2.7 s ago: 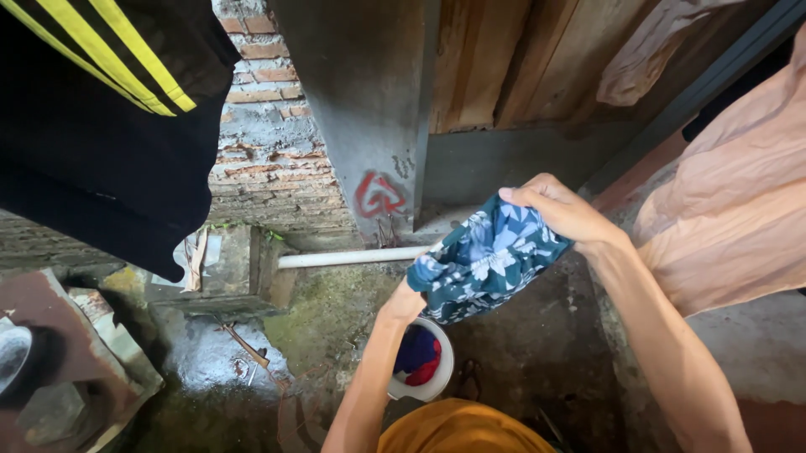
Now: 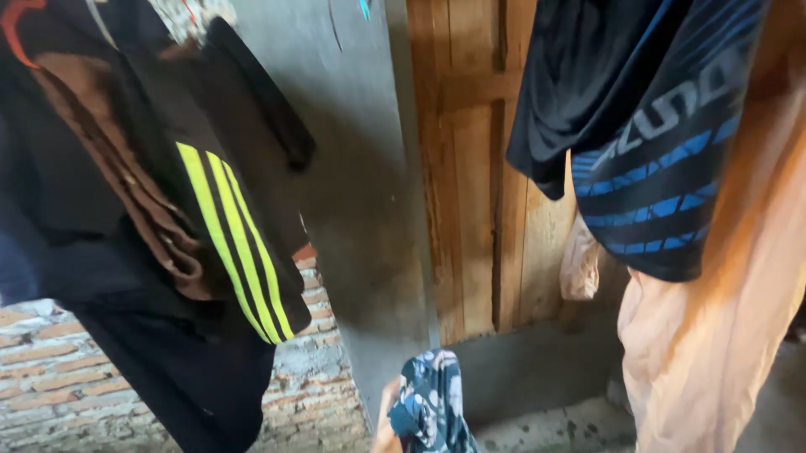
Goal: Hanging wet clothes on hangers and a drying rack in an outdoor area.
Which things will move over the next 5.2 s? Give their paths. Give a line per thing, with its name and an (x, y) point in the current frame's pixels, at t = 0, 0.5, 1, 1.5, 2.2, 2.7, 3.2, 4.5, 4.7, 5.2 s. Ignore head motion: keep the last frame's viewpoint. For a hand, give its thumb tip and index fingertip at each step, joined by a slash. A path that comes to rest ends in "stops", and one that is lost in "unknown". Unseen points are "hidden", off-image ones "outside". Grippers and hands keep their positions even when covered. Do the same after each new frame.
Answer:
teal floral shorts: (431, 405) (435, 409) (451, 435) outside outside (496, 450) outside (487, 439) (491, 438) (511, 416)
white wire hanger: hidden (585, 270) (514, 417) (527, 430) (464, 426) (469, 426) (461, 440) (463, 395) (462, 390) (517, 360)
left hand: (411, 413)/(420, 374) (397, 394)/(404, 358) (467, 425)/(471, 391) (463, 439)/(468, 417) outside/(416, 440) (444, 419)/(417, 439) (441, 428)/outside (438, 391)/(435, 393) (421, 383)/(410, 386) (389, 404)/(397, 392)

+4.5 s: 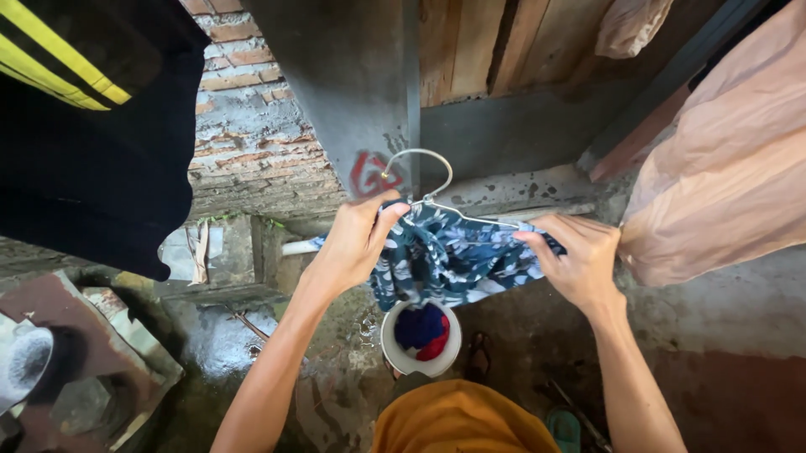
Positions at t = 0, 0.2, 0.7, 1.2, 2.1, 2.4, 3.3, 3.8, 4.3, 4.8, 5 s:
teal floral shorts: (453, 258) (459, 259) (486, 239) (473, 256) (503, 226) (484, 225) (484, 190) (483, 196) (495, 212) (499, 205) (512, 204)
white wire hanger: (435, 211) (434, 206) (510, 179) (495, 190) (499, 142) (453, 125) (389, 109) (357, 110) (383, 155) (373, 160) (401, 151)
left hand: (404, 206)/(401, 206) (385, 195)/(371, 196) (343, 213)/(354, 200) (311, 209)/(317, 206) (416, 179)/(400, 175) (373, 155)/(359, 165) (308, 156)/(297, 163) (292, 159)/(275, 170) (311, 181)/(284, 193) (310, 189)/(285, 203) (336, 178)/(314, 187)
right hand: (518, 228)/(532, 228) (531, 221)/(546, 227) (611, 196)/(616, 207) (598, 210)/(617, 207) (645, 143)/(645, 149) (638, 140)/(633, 133) (696, 62)/(685, 66) (694, 89)/(678, 81) (706, 96)/(698, 83) (714, 102)/(713, 86) (730, 70)/(712, 58)

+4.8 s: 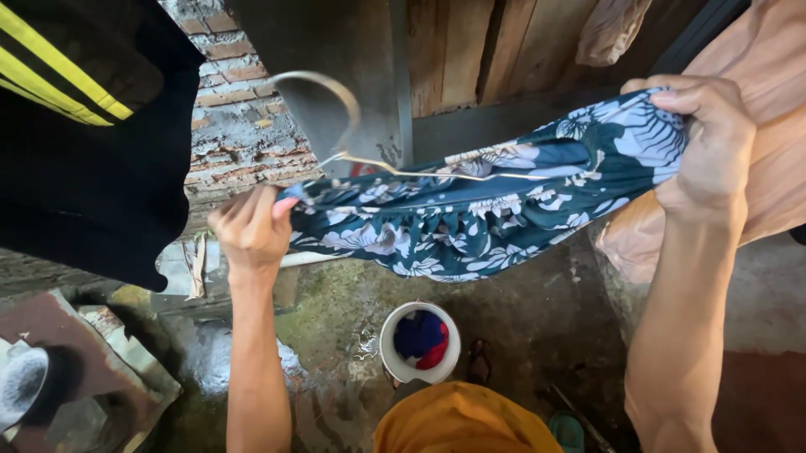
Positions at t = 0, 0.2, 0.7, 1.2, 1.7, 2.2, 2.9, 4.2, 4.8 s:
teal floral shorts: (479, 204) (489, 201) (419, 239) (412, 232) (455, 236) (449, 247) (504, 245) (505, 243) (489, 245)
white wire hanger: (359, 164) (385, 154) (377, 161) (363, 154) (418, 179) (421, 159) (487, 160) (488, 171) (493, 172)
left hand: (297, 192)/(274, 206) (322, 181)/(302, 190) (314, 192)/(309, 198) (309, 198)/(302, 204) (356, 209)/(338, 219) (359, 205)/(354, 220) (370, 227)/(380, 230) (387, 202)/(392, 196) (413, 202)/(409, 194)
right hand: (674, 104)/(673, 89) (683, 73)/(665, 62) (546, 127)/(545, 123) (524, 168)/(529, 159) (545, 120)/(554, 111) (516, 196)/(545, 192) (582, 188)/(620, 191) (578, 183)/(608, 197) (584, 175)/(609, 182)

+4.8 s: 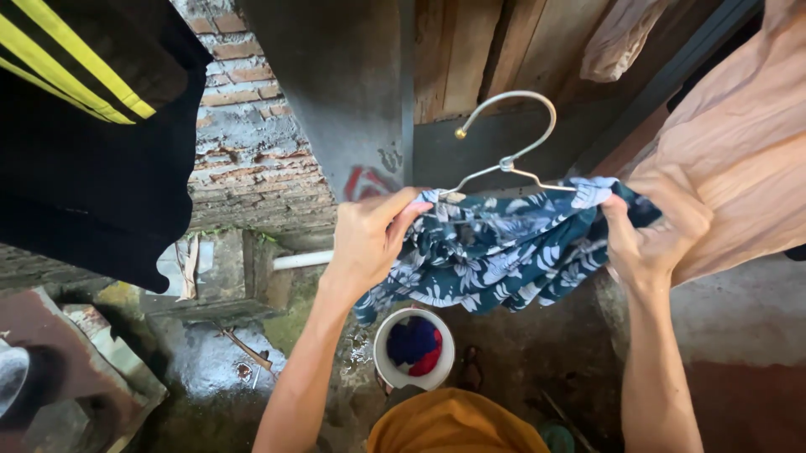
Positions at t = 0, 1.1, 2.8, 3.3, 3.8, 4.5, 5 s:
teal floral shorts: (497, 249) (488, 224) outside outside (564, 118) stops
white wire hanger: (506, 176) (531, 124) hidden hidden hidden hidden hidden
left hand: (425, 206)/(420, 197) (395, 128)/(385, 94) unknown
right hand: (599, 181)/(624, 189) (636, 177)/(636, 178) unknown

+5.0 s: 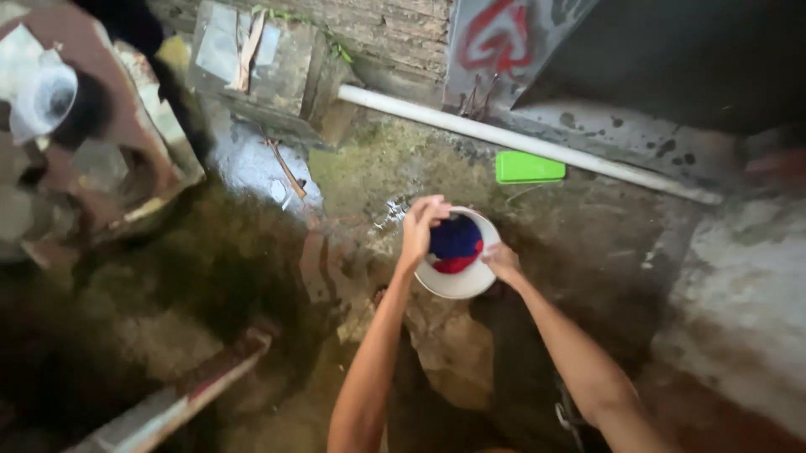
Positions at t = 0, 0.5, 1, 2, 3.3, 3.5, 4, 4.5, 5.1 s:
royal blue garment: (455, 237) (455, 237) (458, 230) (468, 258) (532, 152) (500, 116) (468, 65) (472, 103) (487, 44)
left hand: (434, 201)/(442, 198) (446, 215)/(448, 211) (446, 235)/(449, 235) (459, 253)/(449, 242) (559, 139)/(557, 116) (532, 98)/(511, 68) (489, 41)/(457, 31) (495, 90)/(509, 2) outside/(509, 11)
right hand: (482, 259)/(489, 251) (464, 271)/(460, 257) (456, 255)/(457, 247) (519, 278)/(495, 276) (495, 193)/(488, 166) (464, 156)/(466, 138) (434, 109)/(509, 43) (453, 131)/(451, 115) (452, 93)/(498, 39)

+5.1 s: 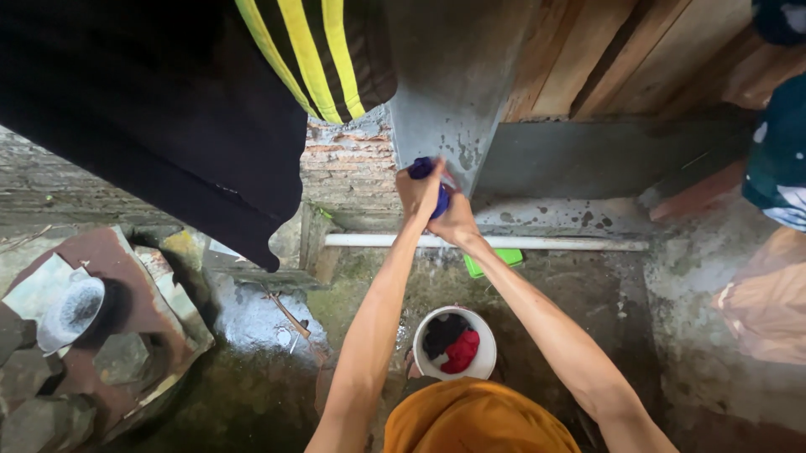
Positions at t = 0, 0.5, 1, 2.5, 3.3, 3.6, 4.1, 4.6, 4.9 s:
royal blue garment: (431, 186) (433, 186) (469, 176) (529, 175) (460, 241) (482, 239) (492, 229) (510, 232) (517, 228)
left hand: (438, 160)/(438, 167) (417, 152)/(422, 163) (436, 160)/(441, 147) (468, 193)/(461, 179) (411, 182)/(403, 174) (414, 219)/(454, 240) (419, 207)/(422, 214) (371, 205)/(400, 200) (475, 269)/(477, 248)
right hand: (418, 220)/(437, 182) (430, 211)/(447, 177) (461, 197)/(479, 156) (601, 108)/(573, 106) (495, 242)/(480, 240) (517, 210)/(505, 202) (558, 218)/(551, 205) (571, 196)/(556, 197) (565, 195)/(547, 192)

